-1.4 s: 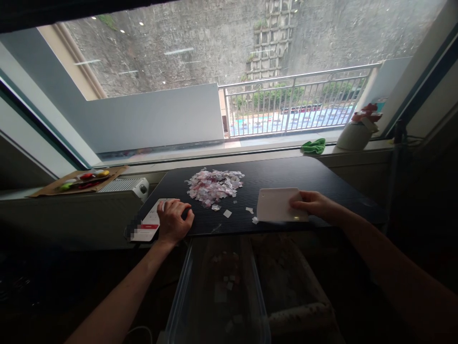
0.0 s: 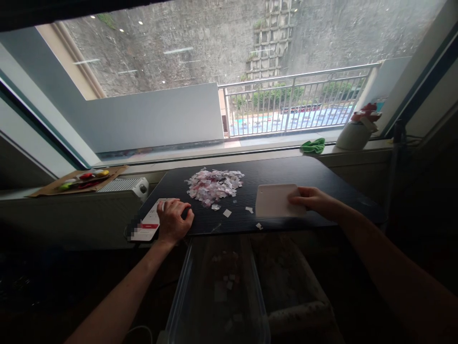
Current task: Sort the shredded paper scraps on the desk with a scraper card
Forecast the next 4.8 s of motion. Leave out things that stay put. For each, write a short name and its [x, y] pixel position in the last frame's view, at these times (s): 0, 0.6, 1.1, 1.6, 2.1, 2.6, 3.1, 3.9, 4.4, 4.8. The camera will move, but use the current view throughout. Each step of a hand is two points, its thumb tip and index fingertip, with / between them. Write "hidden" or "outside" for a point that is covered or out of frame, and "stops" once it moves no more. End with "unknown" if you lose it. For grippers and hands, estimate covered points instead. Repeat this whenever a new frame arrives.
white scraper card: [277, 201] [277, 198] [278, 207] [279, 208] [246, 198] [237, 199] [266, 203] [284, 203] [262, 194] [286, 201]
oblong white paper scrap: [249, 209] [257, 217] [255, 227] hidden hidden hidden hidden hidden hidden hidden
square white paper scrap: [227, 213] [227, 213] [227, 213] [227, 213] [228, 216] [230, 219] [249, 225] [269, 225] hidden hidden
curled white paper scrap: [215, 206] [215, 206] [215, 206] [215, 206] [215, 206] [218, 215] [243, 214] [243, 214] [243, 214] [269, 222]
right hand: [287, 202]/[285, 198] [286, 199]/[287, 197] [286, 208]/[284, 205] [287, 206]/[284, 202] [252, 199]/[254, 199] [246, 201]/[247, 201] [276, 201]/[275, 202] [291, 201]/[289, 199] [269, 192]/[268, 191] [292, 197]/[290, 195]

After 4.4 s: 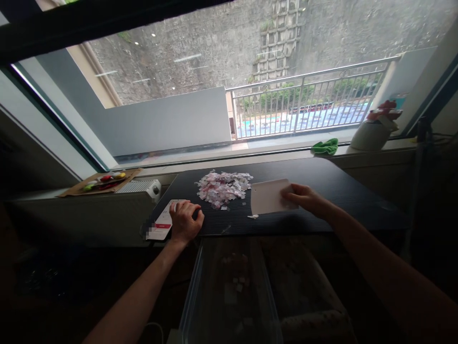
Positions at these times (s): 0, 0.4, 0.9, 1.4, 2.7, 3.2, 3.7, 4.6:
white scraper card: [272, 197] [297, 204] [296, 208] [298, 204] [250, 205] stops
curled white paper scrap: [253, 217] [280, 225] [281, 227] [292, 232] hidden hidden hidden hidden
small rectangular paper scrap: [224, 208] [224, 208] [224, 208] [224, 208] [223, 219] [219, 217] stops
left hand: [200, 210]/[202, 211] [201, 210]/[202, 210] [201, 210]/[202, 210] [200, 210]/[201, 210] [200, 211]/[202, 210] [210, 220]/[215, 216] [219, 227]/[225, 219] [214, 215]/[216, 210]
right hand: [280, 195]/[279, 194] [304, 200]/[302, 198] [303, 205]/[301, 204] [308, 203]/[304, 201] [259, 202]/[257, 203] stops

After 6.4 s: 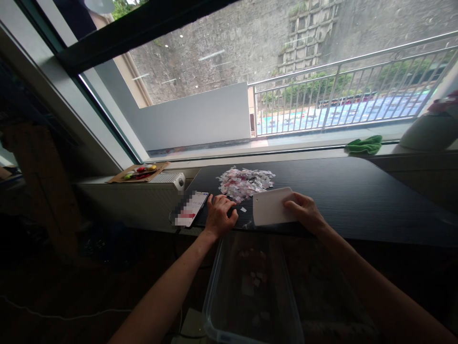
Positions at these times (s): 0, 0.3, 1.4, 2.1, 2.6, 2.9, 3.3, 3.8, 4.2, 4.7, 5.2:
white scraper card: [275, 205] [272, 207] [264, 196] [323, 203] [331, 214] [328, 201] [268, 187] [266, 191] [261, 192] [271, 212] [265, 209]
small rectangular paper scrap: [243, 209] [243, 209] [242, 210] [304, 221] [321, 234] hidden hidden hidden hidden hidden hidden
right hand: [284, 202]/[283, 204] [282, 205]/[279, 204] [273, 197]/[272, 197] [334, 202]/[333, 202] [343, 211]/[338, 210] [340, 200]/[335, 200] [275, 189]/[278, 191] [272, 193]/[273, 194] [267, 194]/[269, 195] [280, 213]/[279, 211] [271, 209]/[271, 208]

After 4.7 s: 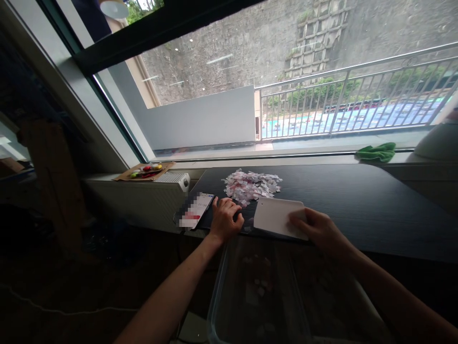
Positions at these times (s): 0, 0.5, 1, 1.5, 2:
white scraper card: [279, 218] [272, 214] [272, 219] [278, 199] [346, 214]
left hand: [239, 214]/[242, 212] [236, 213]/[240, 213] [238, 228]/[242, 229] [233, 211]/[236, 212] [234, 213]/[236, 212]
right hand: [289, 219]/[287, 217] [279, 215]/[278, 213] [280, 219]/[277, 218] [284, 201]/[286, 202] [362, 216]/[358, 215]

